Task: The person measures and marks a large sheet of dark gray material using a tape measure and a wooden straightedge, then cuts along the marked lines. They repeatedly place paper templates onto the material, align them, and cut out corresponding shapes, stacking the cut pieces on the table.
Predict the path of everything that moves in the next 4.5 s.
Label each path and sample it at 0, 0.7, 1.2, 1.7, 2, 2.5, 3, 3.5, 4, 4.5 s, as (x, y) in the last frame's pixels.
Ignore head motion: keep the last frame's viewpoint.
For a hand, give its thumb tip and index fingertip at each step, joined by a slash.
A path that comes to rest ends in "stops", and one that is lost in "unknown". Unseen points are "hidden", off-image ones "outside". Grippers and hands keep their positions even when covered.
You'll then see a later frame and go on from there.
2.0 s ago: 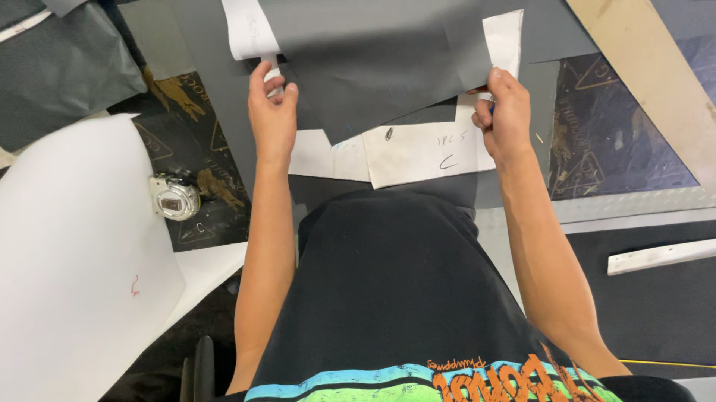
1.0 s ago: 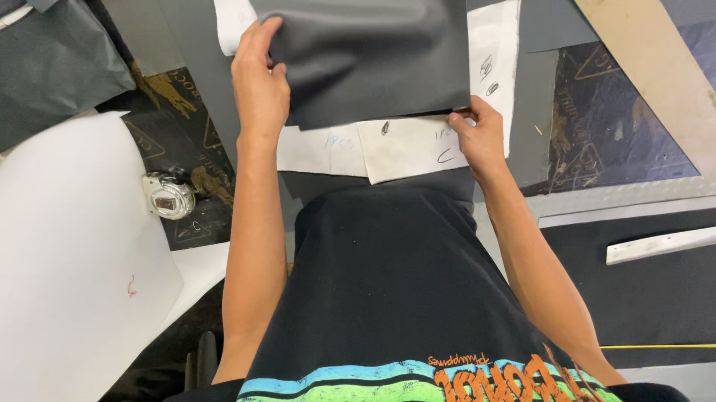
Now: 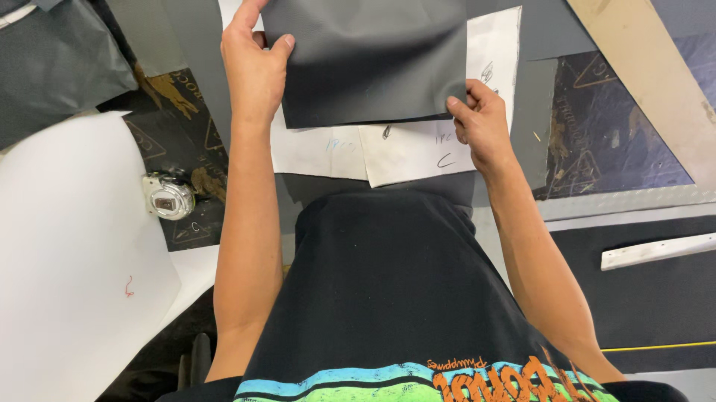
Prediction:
dark gray cut sheet: (369, 50) (361, 33) outside outside outside outside hidden hidden hidden hidden
dark gray cut panel with white backing: (244, 10) (244, 10) (244, 10) (244, 10) (244, 10) (244, 10) (244, 10) outside (352, 16) (357, 70)
left hand: (289, 41)/outside (281, 45)/outside (289, 40)/(269, 3) (273, 3)/outside (251, 26)/outside (294, 6)/outside outside outside (235, 64)/(233, 52) (266, 137)/(267, 130)
right hand: (449, 100)/(446, 92) (440, 125)/(446, 94) (438, 103)/(446, 95) outside outside outside outside outside (452, 27)/(457, 14) (440, 143)/(429, 135)

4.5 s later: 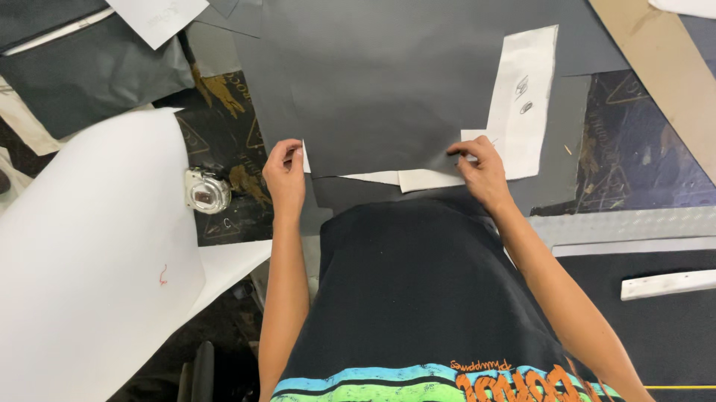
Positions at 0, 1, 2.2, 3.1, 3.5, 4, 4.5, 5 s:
dark gray cut panel with white backing: (386, 89) (556, 97) (436, 74) (458, 81) (438, 86) stops
paper template with brown-stained edge: (369, 176) (369, 176) (369, 176) (369, 176) (363, 159) (320, 149) (223, 175) (233, 93)
paper template with black scribbles: (503, 123) (503, 123) (503, 123) (503, 123) (486, 146) (585, 121) (630, 105) (496, 42)
left hand: (298, 148)/(299, 142) (458, 42)/(467, 13) (343, 81)/(329, 51) (315, 60)/(301, 19) (335, 142)/(297, 110) (272, 156)/(268, 147) (191, 188)/(159, 156) (140, 149)/(88, 125)
right hand: (461, 159)/(451, 151) (693, 49)/(714, 4) (495, 82)/(500, 74) (505, 35)/(512, 51) (520, 121)/(556, 102) (652, 134)/(656, 131) (698, 152)/(711, 147) (559, 52)/(560, 48)

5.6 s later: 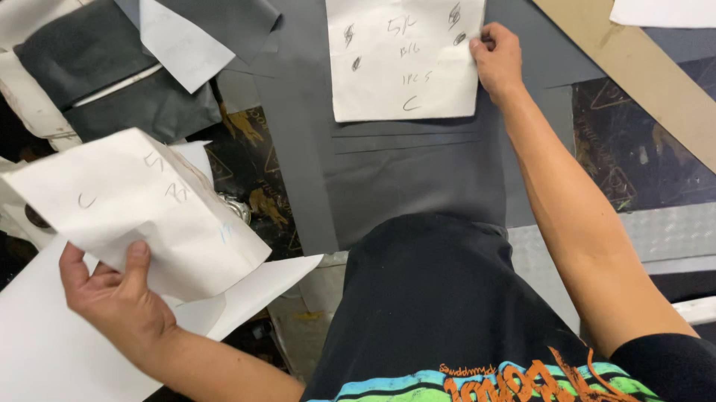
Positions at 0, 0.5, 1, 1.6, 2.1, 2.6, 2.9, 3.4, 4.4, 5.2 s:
dark gray cut sheet with white backing: (201, 28) (201, 28) (201, 28) (201, 28) (201, 28) (201, 28) outside outside hidden hidden
dark gray cut panel with white backing: (403, 125) (403, 125) (403, 125) outside (366, 11) outside (357, 12) outside (332, 6) outside
paper template with brown-stained edge: (145, 212) outside (388, 26) hidden hidden outside stops
paper template with black scribbles: (406, 50) (414, 79) (422, 109) hidden hidden hidden hidden hidden hidden hidden
left hand: (147, 241)/(88, 227) (264, 73)/(224, 16) (340, 67)/(312, 43) (353, 66)/(311, 44) (325, 55)/(301, 33) (301, 19)/outside outside outside (327, 62)/(313, 40) unknown
right hand: (473, 45)/(477, 42) (470, 49)/(468, 45) (478, 22)/(467, 45) unknown

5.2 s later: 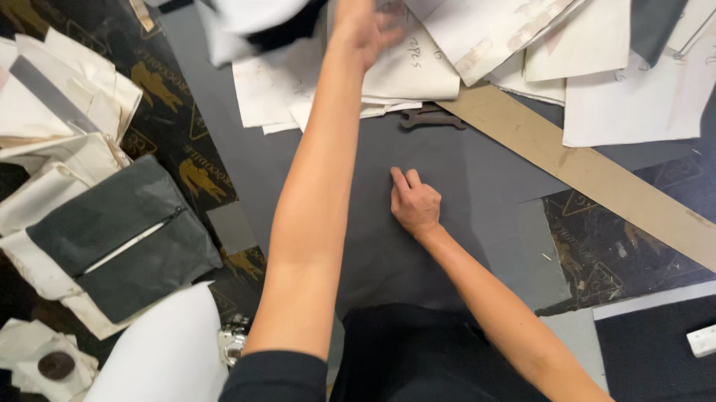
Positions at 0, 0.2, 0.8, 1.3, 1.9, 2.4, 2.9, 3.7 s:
right hand: (399, 185)/(396, 169) (395, 190)/(393, 175) (442, 207)/(442, 181) (531, 259)/(545, 235) (601, 166)/(608, 150) (653, 79)/(648, 64) outside outside

